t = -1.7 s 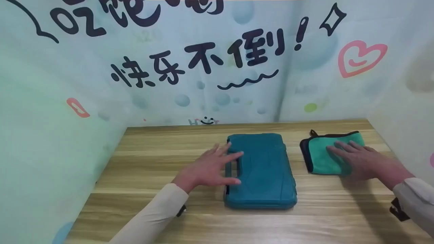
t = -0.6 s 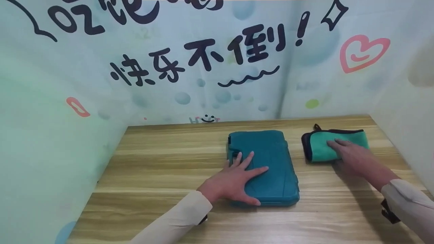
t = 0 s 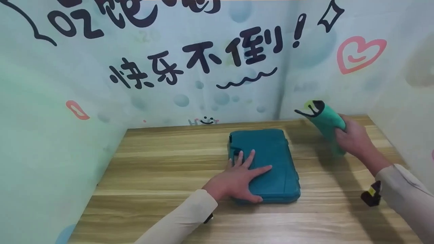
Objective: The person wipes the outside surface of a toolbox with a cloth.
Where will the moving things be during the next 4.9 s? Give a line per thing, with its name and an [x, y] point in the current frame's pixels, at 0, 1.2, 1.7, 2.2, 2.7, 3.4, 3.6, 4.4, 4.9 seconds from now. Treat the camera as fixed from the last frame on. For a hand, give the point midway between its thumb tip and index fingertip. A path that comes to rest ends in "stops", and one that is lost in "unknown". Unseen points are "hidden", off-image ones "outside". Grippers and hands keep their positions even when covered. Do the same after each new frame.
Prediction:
green cloth with black trim: [330, 125] [277, 135] [277, 135] [277, 135] [277, 136] [279, 144] [278, 148] [278, 148] [275, 142]
right hand: [332, 117] [273, 131] [272, 131] [273, 132] [274, 134] [275, 143] [274, 148] [272, 147] [267, 142]

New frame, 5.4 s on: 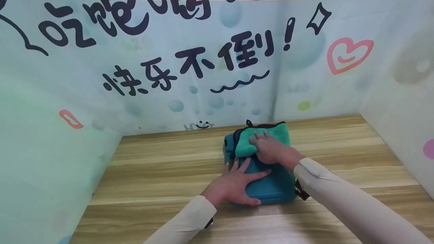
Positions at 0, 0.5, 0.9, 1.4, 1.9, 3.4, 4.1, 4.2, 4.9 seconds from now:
green cloth with black trim: [262, 140] [251, 140] [241, 141] [238, 142] [239, 141] [245, 149] [248, 152] [249, 152] [253, 151]
left hand: [264, 181] [264, 181] [263, 182] [263, 182] [257, 180] [242, 181] [242, 177] [243, 175] [244, 174]
right hand: [253, 139] [241, 140] [231, 142] [228, 143] [230, 142] [237, 151] [241, 155] [241, 154] [246, 156]

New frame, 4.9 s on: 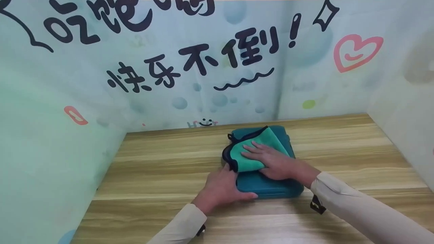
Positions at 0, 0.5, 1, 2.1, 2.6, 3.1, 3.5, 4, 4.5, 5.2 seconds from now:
green cloth with black trim: [256, 150] [262, 160] [270, 152] [273, 145] [275, 148] [275, 151] [275, 152] [275, 153] [275, 153] [277, 161]
right hand: [249, 155] [256, 164] [265, 153] [270, 146] [271, 149] [271, 153] [272, 154] unknown

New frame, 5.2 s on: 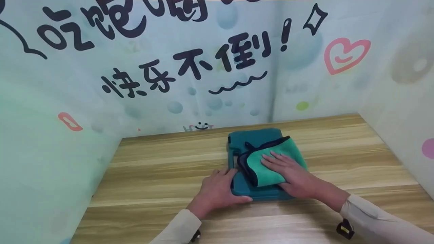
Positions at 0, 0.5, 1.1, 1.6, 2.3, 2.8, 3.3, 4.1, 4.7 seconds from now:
green cloth with black trim: [273, 162] [273, 171] [271, 176] [252, 183] [260, 182] [273, 173] [278, 154] [286, 139] [282, 127]
right hand: [269, 165] [271, 174] [267, 180] [243, 185] [257, 184] [273, 176] [276, 156] [283, 131] [282, 122]

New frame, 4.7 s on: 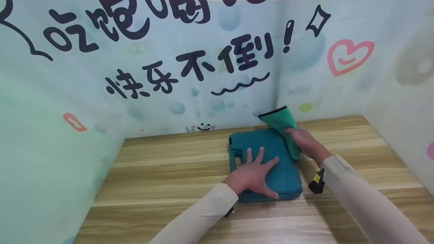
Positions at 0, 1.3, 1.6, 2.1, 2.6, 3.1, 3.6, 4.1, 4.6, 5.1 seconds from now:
green cloth with black trim: [285, 128] [290, 141] [293, 149] [297, 163] [300, 168] [295, 157] [290, 143] [285, 135] [291, 146] [296, 160]
right hand: [285, 124] [289, 139] [291, 147] [295, 160] [295, 165] [291, 153] [287, 138] [284, 132] [287, 143] [292, 158]

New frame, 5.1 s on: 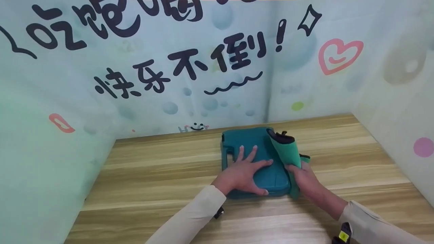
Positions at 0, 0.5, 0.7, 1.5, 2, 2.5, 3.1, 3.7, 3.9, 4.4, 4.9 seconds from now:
green cloth with black trim: [289, 159] [293, 169] [294, 170] [294, 169] [296, 165] [299, 156] [300, 154] stops
right hand: [285, 157] [287, 166] [288, 167] [289, 165] [291, 158] [297, 152] [299, 150] [302, 146] stops

